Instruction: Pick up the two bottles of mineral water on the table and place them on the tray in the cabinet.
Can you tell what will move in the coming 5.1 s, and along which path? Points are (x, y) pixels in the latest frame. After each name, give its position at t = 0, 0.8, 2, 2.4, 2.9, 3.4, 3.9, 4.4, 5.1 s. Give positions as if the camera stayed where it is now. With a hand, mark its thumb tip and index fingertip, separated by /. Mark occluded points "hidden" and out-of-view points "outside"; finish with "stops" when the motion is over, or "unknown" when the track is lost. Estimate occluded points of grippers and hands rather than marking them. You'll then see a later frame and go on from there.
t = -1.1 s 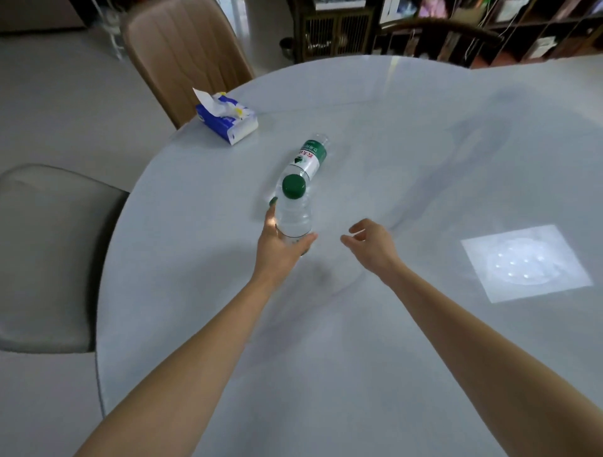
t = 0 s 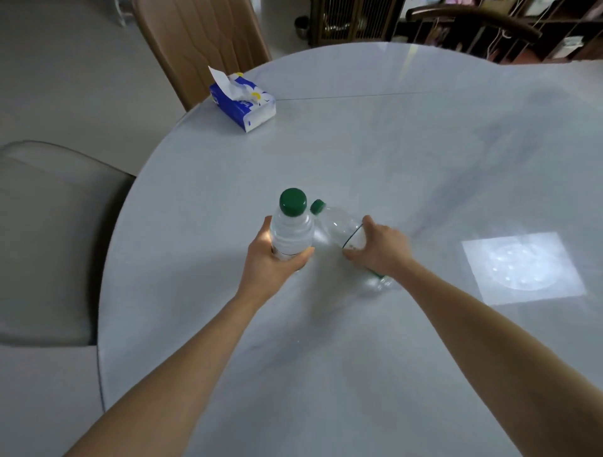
clear water bottle with green cap: (292, 232) outside hidden hidden outside outside outside outside outside
clear water bottle with green cap: (354, 243) outside hidden hidden hidden outside outside outside outside
left hand: (313, 252)/(294, 229) outside unknown
right hand: (345, 249)/(366, 233) outside unknown

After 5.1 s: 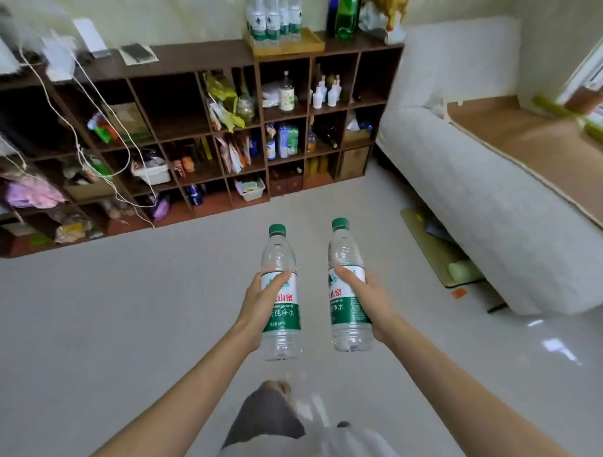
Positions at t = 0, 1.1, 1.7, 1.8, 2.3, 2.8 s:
clear water bottle with green cap: (280, 295) (284, 39) (291, 6) (292, 6) (292, 12) (288, 18)
clear water bottle with green cap: (348, 287) (313, 43) (314, 3) (312, 3) (309, 12) (308, 18)
left hand: (289, 273)/(285, 274) (290, 23)/(272, 25) (299, 10)/(288, 3) (300, 10)/(288, 4) (300, 14)/(287, 10) (296, 26)/(284, 22)
right hand: (333, 270)/(337, 274) (306, 27)/(311, 40) (308, 3)/outside (307, 5)/(311, 0) (305, 18)/(306, 9) (308, 29)/(308, 18)

